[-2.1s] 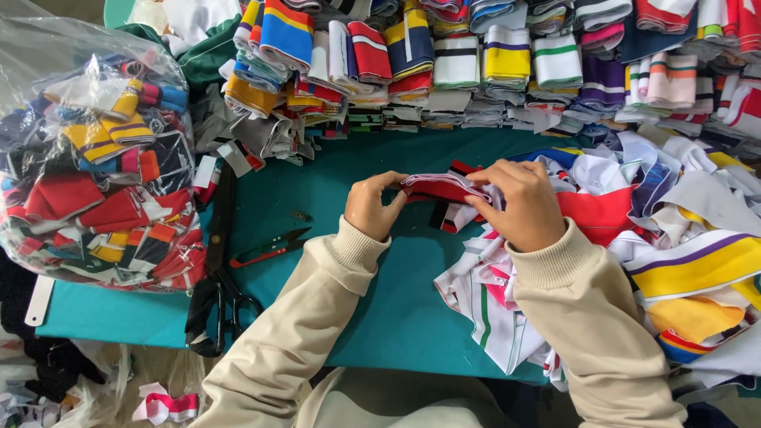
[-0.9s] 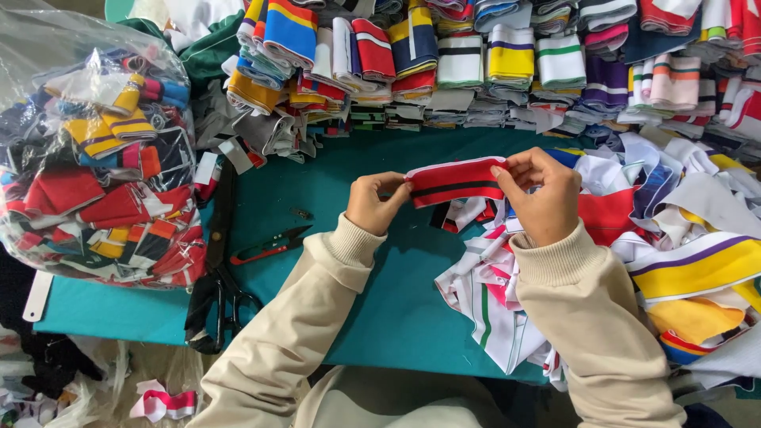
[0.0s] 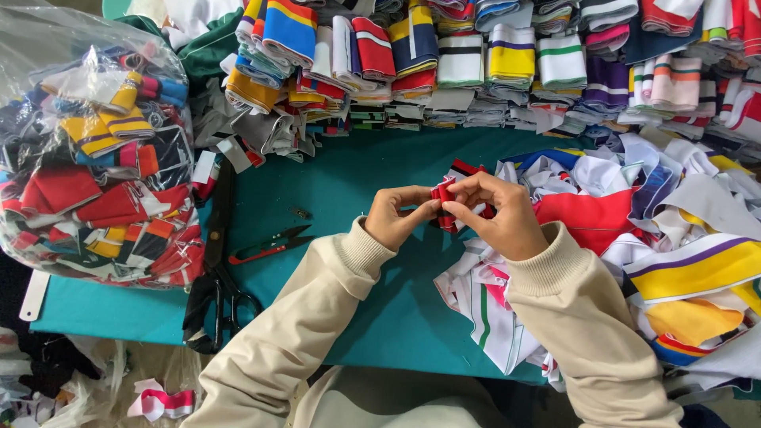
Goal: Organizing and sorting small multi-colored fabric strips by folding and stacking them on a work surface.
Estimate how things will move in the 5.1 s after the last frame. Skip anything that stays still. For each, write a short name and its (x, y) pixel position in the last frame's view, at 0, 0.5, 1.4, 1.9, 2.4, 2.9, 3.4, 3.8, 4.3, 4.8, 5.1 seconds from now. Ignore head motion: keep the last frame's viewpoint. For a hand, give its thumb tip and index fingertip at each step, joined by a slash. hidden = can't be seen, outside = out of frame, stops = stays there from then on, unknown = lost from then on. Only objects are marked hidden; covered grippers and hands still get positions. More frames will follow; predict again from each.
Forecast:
red fabric strip with black stripe: (447, 200) (450, 193) (446, 186) (584, 33) (569, 55) (556, 54) stops
white fabric strip with red and black stripes: (468, 171) (468, 171) (468, 171) (468, 171) (468, 171) (468, 171) (461, 191) (445, 177) (452, 157) (405, 176) (404, 181)
left hand: (443, 203)/(444, 191) (437, 203)/(447, 193) (423, 189)/(423, 155) (425, 180)/(418, 151) (419, 177)/(417, 155) (417, 177)/(420, 160) (423, 184)/(431, 175) (437, 196)/(435, 199) (412, 175)/(416, 175) (410, 177)/(416, 152) (408, 174)/(422, 156)
right hand: (448, 208)/(448, 193) (449, 208)/(451, 167) (466, 194)/(452, 193) (613, 21)/outside (577, 45)/(572, 27) (563, 53)/(574, 40) (483, 179)/(474, 157) (488, 160)/(504, 145) (550, 122)/(565, 111) (441, 181)/(419, 179) (427, 196)/(407, 201)

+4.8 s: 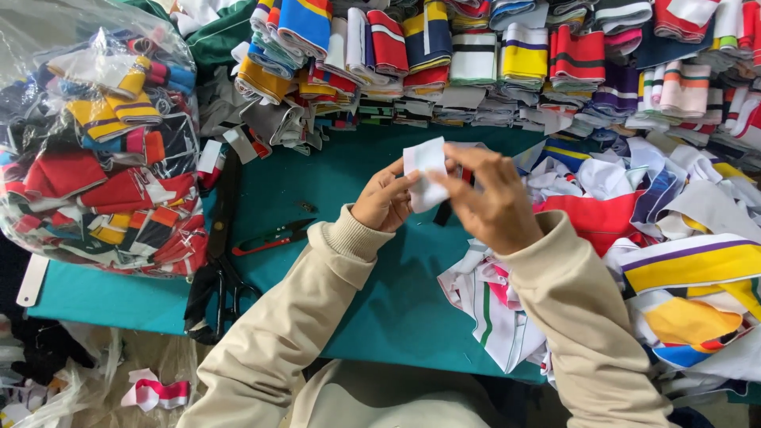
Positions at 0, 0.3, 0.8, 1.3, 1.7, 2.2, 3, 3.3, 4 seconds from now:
white fabric strip with red and black stripes: (427, 174) (426, 179) (425, 179) (448, 195) (451, 184) (467, 173) (438, 187) (436, 186) (441, 180)
left hand: (420, 175)/(426, 150) (418, 172)/(432, 155) (413, 169)/(425, 154) (419, 177)/(432, 169) (428, 174)/(416, 141) (419, 175)/(422, 168) (419, 171)/(428, 172) (419, 168)/(428, 171) (432, 180)/(436, 161)
right hand: (452, 181)/(430, 177) (438, 195)/(418, 199) (433, 212)/(418, 206) (456, 183)/(445, 179) (470, 172)/(459, 176) (493, 166)/(479, 169) (445, 185)/(440, 186) (440, 191)/(441, 186) (445, 188)/(448, 180)

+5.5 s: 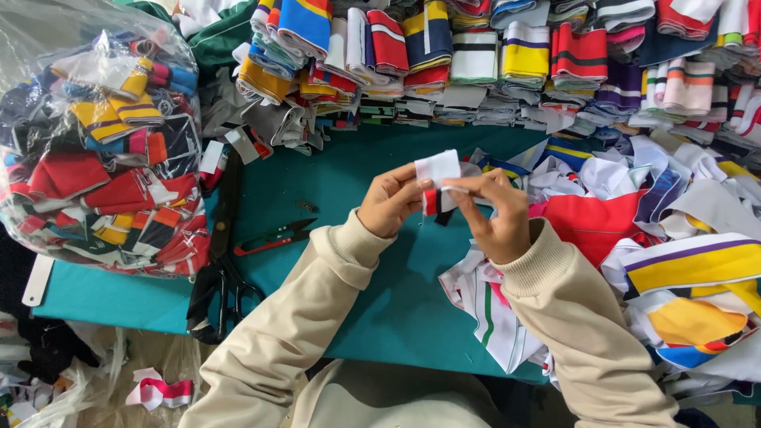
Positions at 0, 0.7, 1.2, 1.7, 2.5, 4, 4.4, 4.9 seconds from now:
left hand: (428, 179)/(435, 163) (423, 178)/(426, 156) (424, 181)/(429, 157) (425, 182)/(429, 156) (425, 175)/(426, 148) (419, 172)/(428, 154) (424, 185)/(423, 167) (418, 168)/(430, 166)
right hand: (458, 189)/(448, 190) (474, 166)/(469, 160) (444, 196)/(431, 195) (452, 198)/(441, 195) (447, 188)/(456, 168) (441, 203)/(426, 203) (453, 199)/(444, 197) (460, 181)/(452, 174)

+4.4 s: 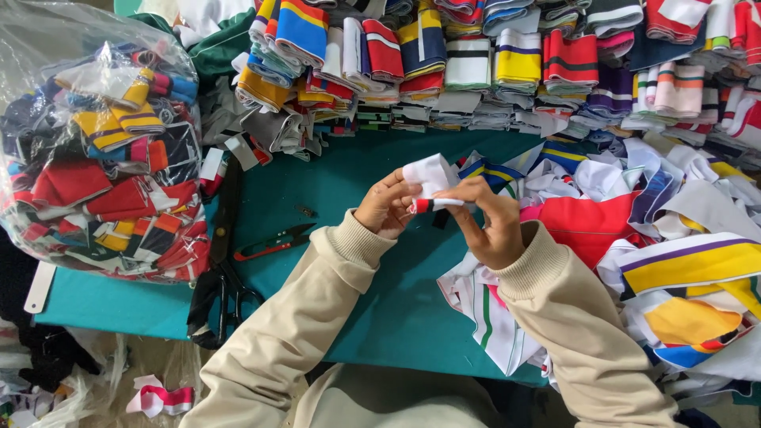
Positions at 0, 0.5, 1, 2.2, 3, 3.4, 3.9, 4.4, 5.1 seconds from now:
white fabric strip with red and black stripes: (430, 183) (437, 187) (431, 181) (438, 182) (431, 178) (432, 182) (426, 190) (413, 182) (416, 187)
left hand: (421, 189)/(420, 172) (414, 172)/(426, 170) (423, 181)/(424, 162) (418, 181)/(413, 139) (417, 182)/(406, 142) (417, 181)/(414, 145) (416, 173)/(427, 150) (410, 171)/(409, 135) (416, 174)/(410, 137)
right hand: (449, 202)/(440, 200) (455, 184)/(447, 178) (447, 186)/(454, 171) (462, 188)/(453, 186) (456, 181)/(460, 157) (451, 192)/(433, 193) (449, 200)/(439, 194) (446, 188)/(454, 157) (438, 194)/(424, 168)

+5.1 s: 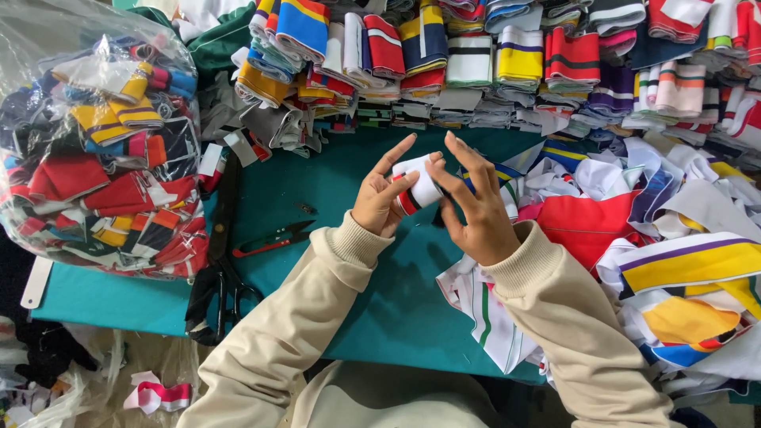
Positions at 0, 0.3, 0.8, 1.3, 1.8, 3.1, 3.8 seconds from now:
white fabric strip with red and black stripes: (416, 185) (421, 193) (424, 187) (437, 185) (425, 180) (440, 184) (435, 195)
left hand: (417, 172)/(410, 135) (426, 187)/(424, 150) (416, 173)/(422, 140) (425, 180)/(432, 147) (417, 177)/(410, 139) (424, 203)/(430, 146) (424, 208)/(431, 146)
right hand: (439, 193)/(424, 166) (431, 202)/(413, 203) (435, 204)/(424, 199) (451, 187)/(443, 177) (461, 180)/(457, 167) (444, 194)/(445, 167) (443, 199)/(439, 192)

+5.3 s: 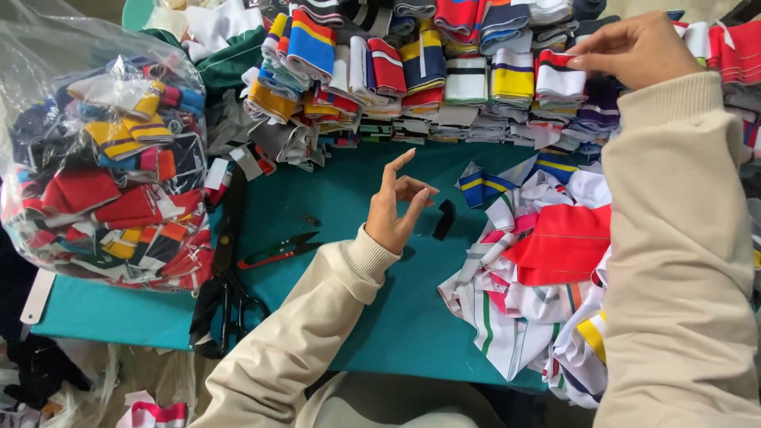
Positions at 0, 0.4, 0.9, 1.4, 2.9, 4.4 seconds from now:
blue fabric strip with yellow stripe: (505, 180) (505, 180) (505, 180) (481, 184) (455, 185) (444, 208)
left hand: (430, 190)/(414, 152) (432, 193)/(418, 156) (433, 195)/(435, 179) (428, 195)/(436, 181) (444, 215)/(430, 166) (421, 191)/(446, 208)
right hand: (575, 63)/(569, 55) (573, 53)/(576, 40) (503, 163)/(500, 145) (481, 195)/(471, 169) (463, 180)/(460, 172) (428, 216)/(426, 219)

